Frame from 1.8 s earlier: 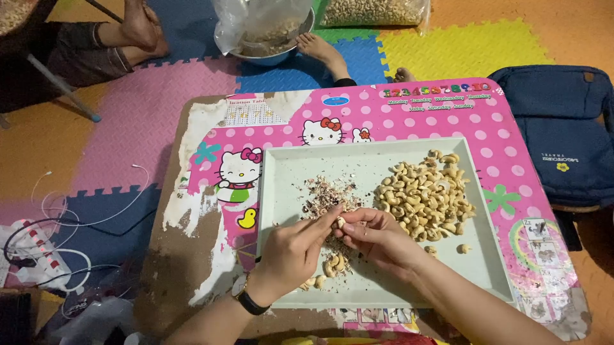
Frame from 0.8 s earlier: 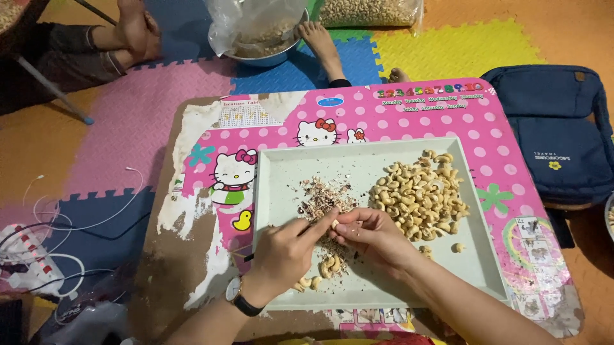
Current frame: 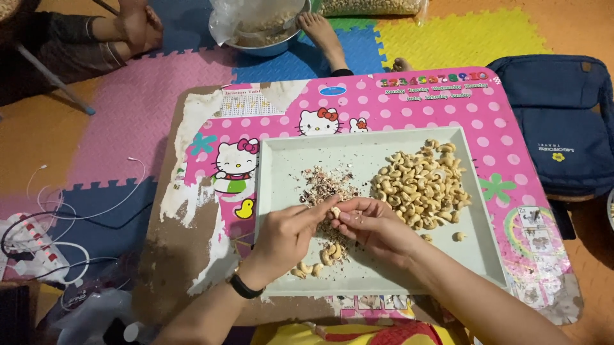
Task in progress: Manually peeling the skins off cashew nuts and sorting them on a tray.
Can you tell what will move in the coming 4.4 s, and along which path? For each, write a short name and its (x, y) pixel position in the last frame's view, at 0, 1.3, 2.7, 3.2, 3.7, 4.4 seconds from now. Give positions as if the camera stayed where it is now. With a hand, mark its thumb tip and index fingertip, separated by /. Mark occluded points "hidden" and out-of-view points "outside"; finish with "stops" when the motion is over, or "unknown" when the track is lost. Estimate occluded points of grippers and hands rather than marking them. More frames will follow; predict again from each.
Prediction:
small black-handled peeling knife: hidden (290, 229) (263, 258) (307, 231) hidden hidden
left hand: (314, 213)/(338, 197) (314, 222)/(338, 197) (298, 255)/(295, 246) (343, 225)/(345, 211) (327, 227)/(343, 199) (328, 229)/(342, 200)
right hand: (344, 215)/(339, 210) (343, 223)/(345, 218) (377, 209)/(367, 202) (350, 215)/(341, 210) (353, 214)/(343, 202) (346, 233)/(343, 208)

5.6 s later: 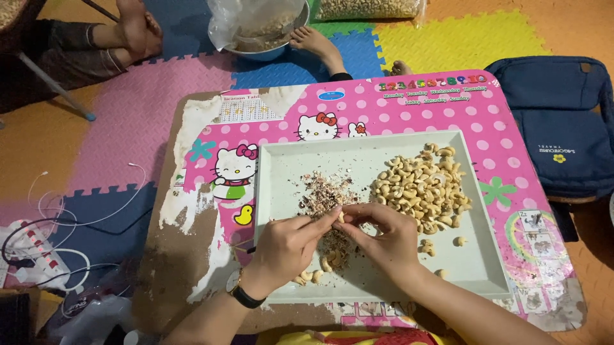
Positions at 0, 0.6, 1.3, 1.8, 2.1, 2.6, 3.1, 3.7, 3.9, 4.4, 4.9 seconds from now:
small black-handled peeling knife: (292, 236) (266, 255) (239, 275) (294, 235) (301, 229) (296, 236) stops
left hand: (319, 227)/(339, 209) (317, 220)/(332, 202) (277, 284)/(277, 263) (327, 239)/(324, 227) (325, 220)/(332, 197) (322, 229)/(342, 198) (325, 226)/(345, 197) (328, 228)/(346, 196) (327, 227)/(347, 195) (320, 219)/(343, 191) (328, 223)/(344, 192)
right hand: (341, 226)/(343, 212) (341, 227)/(344, 206) (399, 196)/(393, 179) (337, 236)/(325, 215) (343, 223)/(335, 214) (352, 218)/(343, 211) (351, 221)/(343, 214) (350, 220)/(343, 214) (349, 220)/(345, 217) (349, 218)/(343, 213) (346, 224)/(343, 216)

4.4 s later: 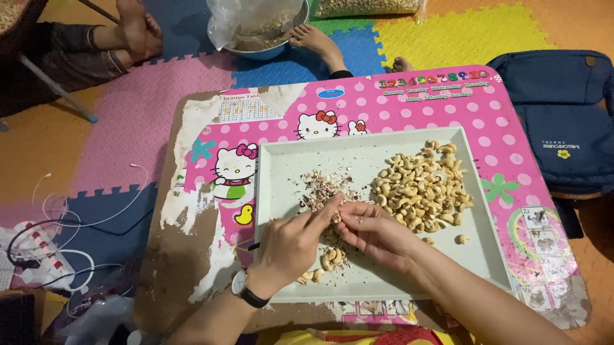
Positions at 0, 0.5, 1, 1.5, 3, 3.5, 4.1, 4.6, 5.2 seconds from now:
left hand: (316, 219)/(338, 192) (323, 223)/(339, 192) (320, 220)/(336, 191) (323, 221)/(338, 193) (318, 223)/(338, 197) (318, 223)/(340, 199) (320, 220)/(335, 195) (322, 231)/(343, 200) (313, 224)/(342, 196)

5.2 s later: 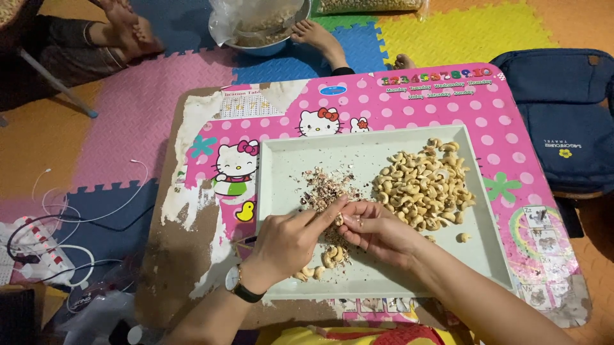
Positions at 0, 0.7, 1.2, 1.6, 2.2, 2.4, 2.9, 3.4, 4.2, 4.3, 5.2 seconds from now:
left hand: (314, 222)/(343, 193) (324, 229)/(345, 194) (321, 223)/(343, 194) (322, 217)/(346, 192) (321, 217)/(347, 193) (321, 214)/(348, 194) (319, 216)/(323, 218) (326, 227)/(343, 193) (321, 212)/(345, 193) (324, 213)/(342, 192) (326, 215)/(341, 192)

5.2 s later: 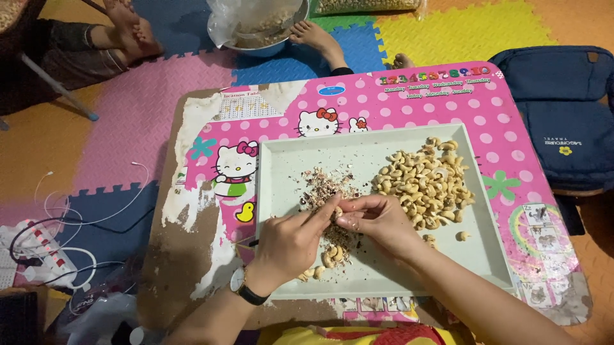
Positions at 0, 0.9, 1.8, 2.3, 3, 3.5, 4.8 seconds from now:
left hand: (325, 215)/(339, 192) (319, 213)/(339, 197) (325, 220)/(339, 189) (321, 222)/(334, 194) (315, 213)/(338, 196) (308, 211)/(330, 188) (321, 205)/(330, 174)

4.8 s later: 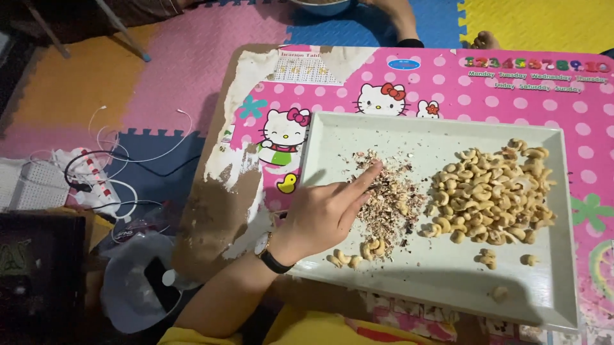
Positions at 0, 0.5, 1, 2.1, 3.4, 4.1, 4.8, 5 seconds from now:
small black-handled peeling knife: (319, 210) (323, 208) (346, 202) (336, 224) (334, 226) (334, 224) (329, 223) (328, 220)
cashew nut: (403, 205) (403, 205) hidden (384, 202) (382, 206) stops
left hand: (364, 196)/(380, 163) (368, 208)/(384, 187) (376, 200)/(386, 200) (369, 219)/(384, 184) (361, 217)/(392, 190) (361, 220)/(393, 192) (354, 215)/(393, 190) (349, 207)/(392, 190)

